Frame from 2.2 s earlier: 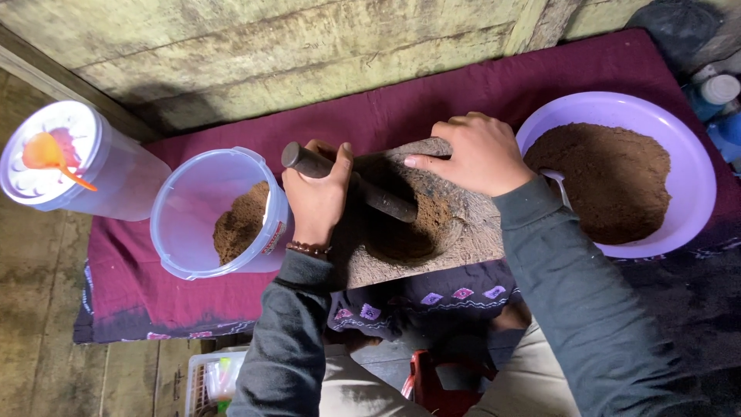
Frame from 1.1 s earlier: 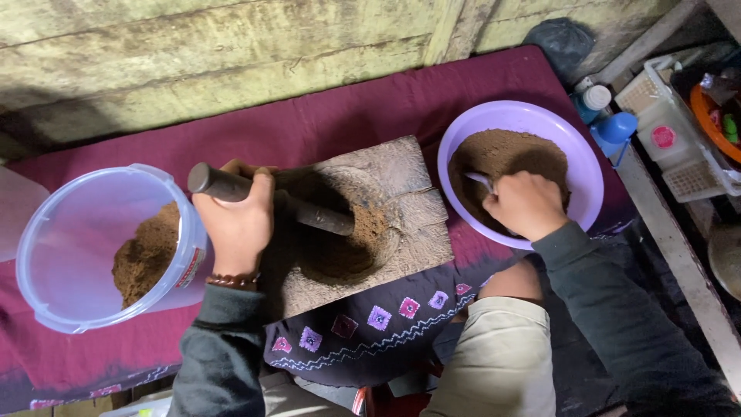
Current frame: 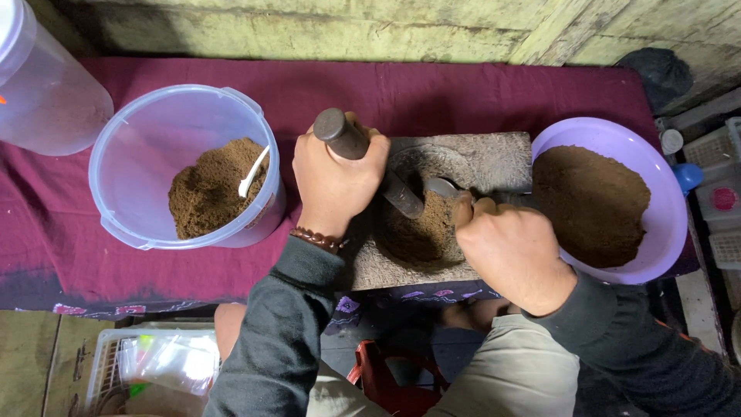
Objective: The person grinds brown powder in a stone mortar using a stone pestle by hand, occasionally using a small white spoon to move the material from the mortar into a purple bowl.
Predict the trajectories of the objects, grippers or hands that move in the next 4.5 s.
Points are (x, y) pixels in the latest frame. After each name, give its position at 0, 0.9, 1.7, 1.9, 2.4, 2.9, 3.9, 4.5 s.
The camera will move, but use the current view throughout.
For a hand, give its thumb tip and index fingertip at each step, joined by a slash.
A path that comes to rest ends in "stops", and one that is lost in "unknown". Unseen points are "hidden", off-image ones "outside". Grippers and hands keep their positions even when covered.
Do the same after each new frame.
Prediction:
metal spoon: (456, 195) (458, 232) (452, 225) (457, 245) (466, 228) (441, 187) (465, 177) (473, 203)
right hand: (486, 226)/(468, 200) (485, 254)/(471, 235) (483, 240)/(460, 227) (491, 252)/(468, 242) (498, 248)/(472, 224) (475, 204)/(453, 192) (503, 208)/(473, 180) (509, 237)/(485, 202)

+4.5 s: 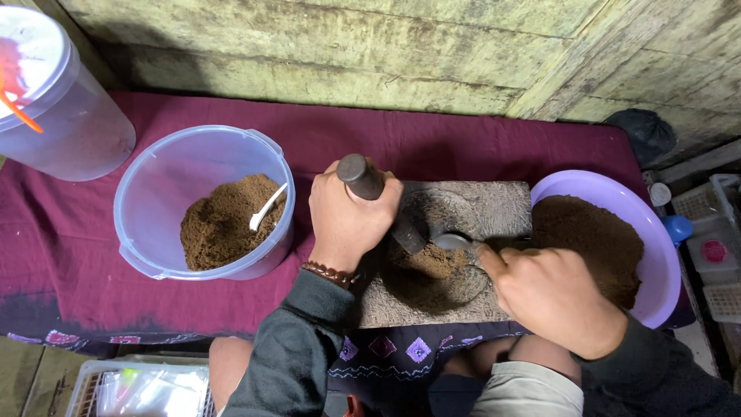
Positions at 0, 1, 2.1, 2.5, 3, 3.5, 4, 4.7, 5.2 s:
metal spoon: (472, 246) (468, 237) (499, 225) (522, 238) (516, 249) (525, 245) (513, 237) (513, 241) (511, 245)
right hand: (507, 280)/(483, 244) (486, 241)/(495, 241) (493, 213)/(502, 215) (519, 232)/(528, 233) (513, 242)/(524, 247) (521, 236)/(535, 241) (514, 225)/(525, 227) (510, 232)/(520, 232) (509, 237)/(518, 239)

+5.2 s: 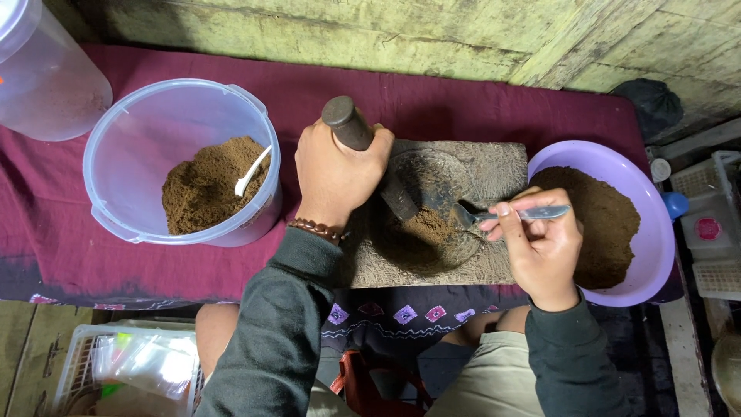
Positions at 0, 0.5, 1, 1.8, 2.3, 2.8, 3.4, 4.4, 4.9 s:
metal spoon: (507, 214) (501, 218) (509, 214) (423, 230) (421, 232) (432, 224) (434, 230) (439, 230) (440, 227)
right hand: (506, 206)/(515, 208) (499, 208)/(509, 211) (502, 208)/(512, 208) (427, 234)/(417, 231) (425, 232)/(414, 231) (434, 224)/(420, 220) (447, 230)/(433, 229) (448, 221)/(445, 225) (453, 222)/(449, 223)

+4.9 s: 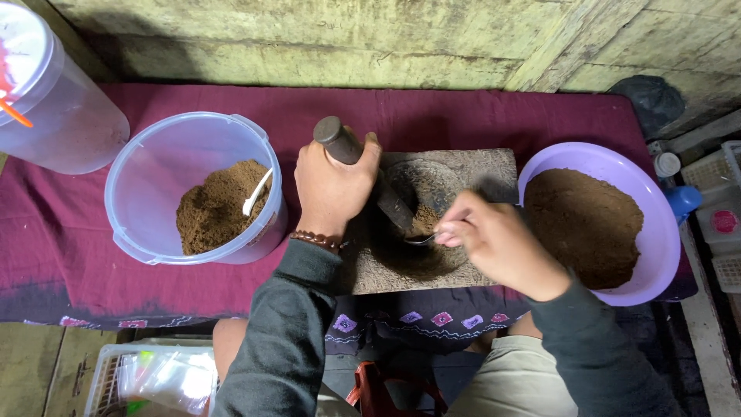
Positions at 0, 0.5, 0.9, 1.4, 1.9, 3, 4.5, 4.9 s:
dark stone pestle: (369, 180) (371, 181) (372, 180) (372, 179) (375, 175) (359, 164) (371, 179) (380, 201)
metal spoon: (435, 234) (449, 239) (467, 217) (485, 201) (560, 197) (600, 232) (585, 238) (585, 238)
left hand: (369, 137)/(356, 167) (368, 137)/(356, 166) (369, 138)/(357, 167) (369, 136)/(358, 164) (370, 129)/(362, 153) (357, 123)/(354, 140) (370, 135)/(358, 158) (377, 142)/(375, 168)
right hand: (448, 229)/(444, 230) (467, 236)/(457, 238) (474, 221)/(471, 209) (508, 224)/(478, 218) (574, 218)/(562, 202) (586, 258)/(584, 236) (429, 153)/(440, 146) (429, 166)/(443, 154)

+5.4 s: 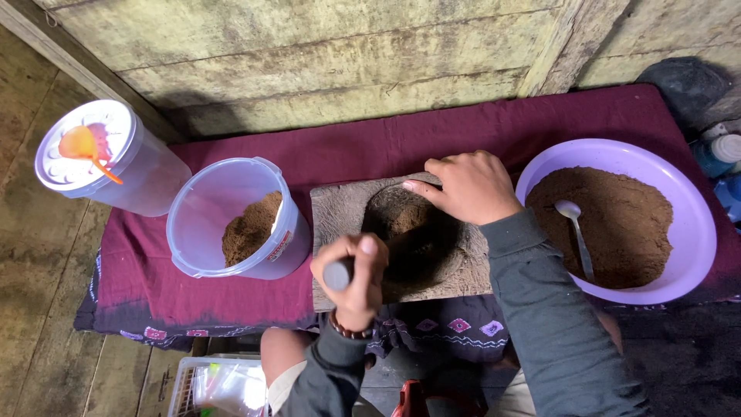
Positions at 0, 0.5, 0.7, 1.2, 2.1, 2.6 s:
dark stone pestle: (380, 255) (403, 254) (409, 252) (402, 247) (403, 252) (380, 270)
left hand: (373, 236)/(375, 274) (420, 297)/(406, 294) (424, 275)/(416, 276) (434, 282)/(405, 256) (413, 239)/(406, 275) (359, 362)/(376, 313)

